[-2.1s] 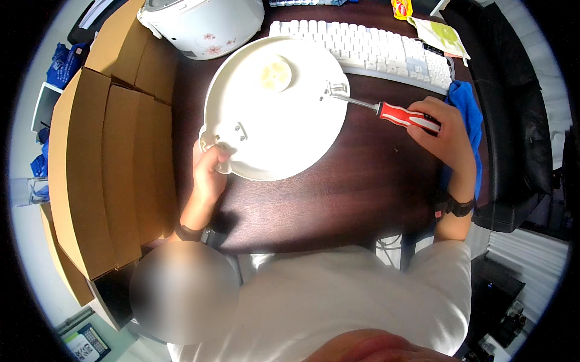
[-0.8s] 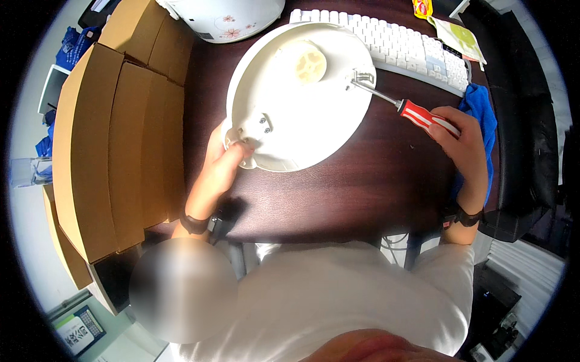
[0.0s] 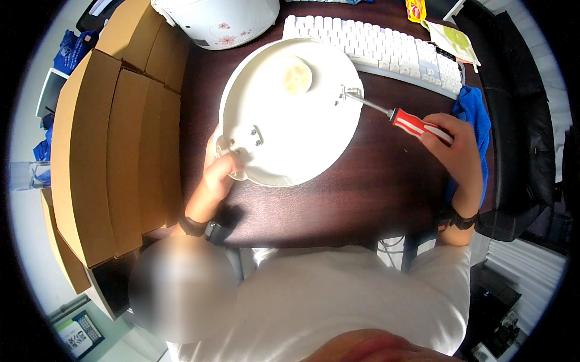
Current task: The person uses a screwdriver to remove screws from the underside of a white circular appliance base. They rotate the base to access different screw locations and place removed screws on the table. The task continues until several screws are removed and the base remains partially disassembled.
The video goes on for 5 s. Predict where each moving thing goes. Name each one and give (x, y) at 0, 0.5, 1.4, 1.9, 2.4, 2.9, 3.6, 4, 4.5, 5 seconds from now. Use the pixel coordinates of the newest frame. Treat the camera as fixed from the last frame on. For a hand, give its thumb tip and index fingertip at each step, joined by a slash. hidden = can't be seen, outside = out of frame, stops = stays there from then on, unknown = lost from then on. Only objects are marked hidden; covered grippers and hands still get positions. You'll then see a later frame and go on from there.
white circular appliance base: (290, 112) (290, 117) (286, 127) (286, 135) (288, 155) (284, 149) (257, 120) (242, 116) (249, 124) (254, 123)
American flag pattern screwdriver: (403, 119) (400, 127) (399, 116) (397, 122) (400, 142) (400, 146) (373, 119) (359, 126) (368, 120) (371, 126)
left hand: (232, 162)/(242, 128) (233, 165)/(244, 126) (234, 173)/(245, 129) (232, 167)/(243, 120) (217, 163)/(237, 129) (202, 155)/(223, 128) (199, 168)/(195, 125) (185, 176)/(178, 146) (193, 179)/(179, 148) (199, 178)/(188, 143)
right hand: (423, 134)/(426, 127) (420, 139)/(423, 131) (434, 118)/(443, 106) (436, 114)/(435, 111) (438, 125)/(443, 117) (436, 145)/(443, 129) (404, 130)/(401, 128) (378, 147)/(381, 144) (394, 124)/(388, 135) (398, 132)/(391, 136)

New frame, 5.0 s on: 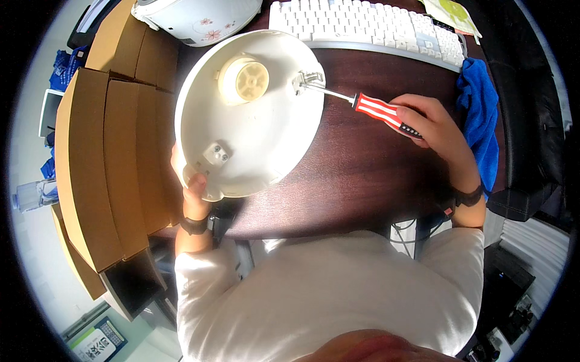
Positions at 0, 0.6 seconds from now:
right hand: (398, 109)/(391, 114) (407, 113)/(410, 94)

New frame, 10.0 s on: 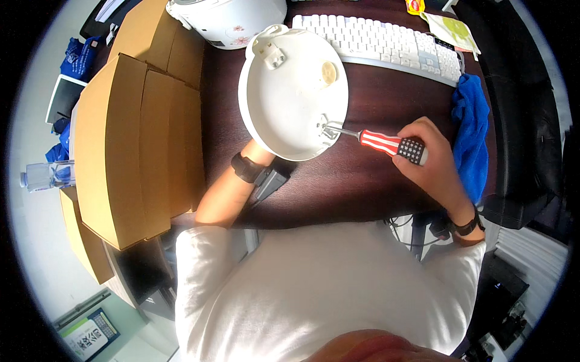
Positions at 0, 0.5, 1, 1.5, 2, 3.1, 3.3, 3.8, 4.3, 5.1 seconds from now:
white circular appliance base: hidden hidden (293, 89) (287, 66) (286, 70) stops
American flag pattern screwdriver: (375, 140) (376, 147) (365, 136) (349, 125) (349, 129) (350, 133) (348, 128) (351, 127) stops
right hand: (399, 157)/(406, 139) (402, 158)/(406, 141) (389, 149)/(393, 131) (365, 141)/(368, 127) (361, 144)/(359, 140) (371, 138)/(357, 144) (362, 144)/(362, 135) (373, 131)/(359, 132) (376, 129)/(358, 130) (373, 131)/(371, 120)

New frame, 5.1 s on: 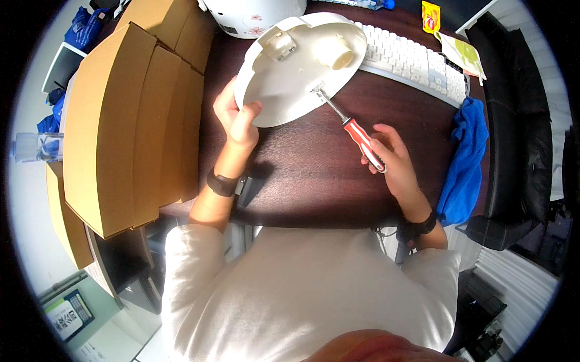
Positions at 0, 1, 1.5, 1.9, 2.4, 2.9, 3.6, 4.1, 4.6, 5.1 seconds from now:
American flag pattern screwdriver: (354, 130) (355, 130) (357, 124) (356, 125) (354, 129) (351, 134) (353, 132) (357, 126) (362, 128) (402, 149)
small metal screw: hidden hidden hidden hidden hidden hidden hidden hidden (321, 93) (358, 114)
left hand: (255, 105)/(257, 76) (254, 104)/(257, 76) (253, 103)/(256, 77) (253, 104)/(255, 76) (253, 104)/(255, 75) (256, 104)/(258, 75) (256, 103)/(257, 76) (252, 103)/(256, 75) (251, 98)/(255, 72) (250, 84)/(262, 70)
right hand: (373, 141)/(372, 129) (381, 136)/(365, 141) (368, 145)/(374, 132) (375, 137)/(373, 126) (368, 144)/(366, 133) (355, 153)/(360, 135) (360, 154)/(370, 138) (369, 147)/(373, 130) (372, 152)/(377, 133) (417, 174)/(421, 153)

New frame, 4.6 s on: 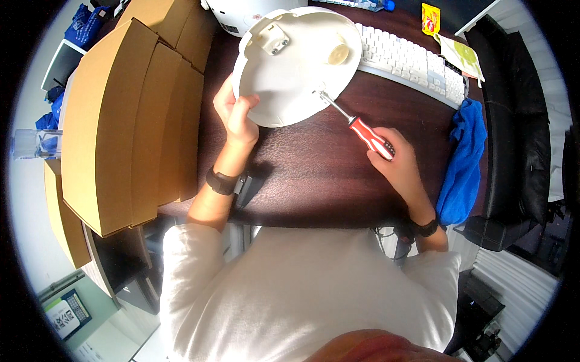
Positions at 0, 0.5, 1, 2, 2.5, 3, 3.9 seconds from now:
white circular appliance base: (297, 67) (300, 80) (307, 104) (326, 126) (339, 132) stops
American flag pattern screwdriver: (361, 129) (401, 149) (430, 163) (446, 161) (444, 154) (447, 165) (458, 159)
small metal screw: (321, 93) (357, 114) (397, 133) (415, 132) (400, 118) (399, 129) (403, 144)
left hand: (251, 97)/(255, 71) (250, 83)/(262, 70) (265, 80)/(270, 79) (282, 111)/(282, 111) (360, 128)/(361, 113) (396, 135)/(394, 129) (402, 136)/(402, 126)
right hand: (371, 152)/(377, 133) (416, 174)/(420, 153) (441, 185)/(444, 168) (457, 185)/(460, 168) (459, 182)/(462, 161) (460, 192)/(466, 172) (465, 184)/(469, 167)

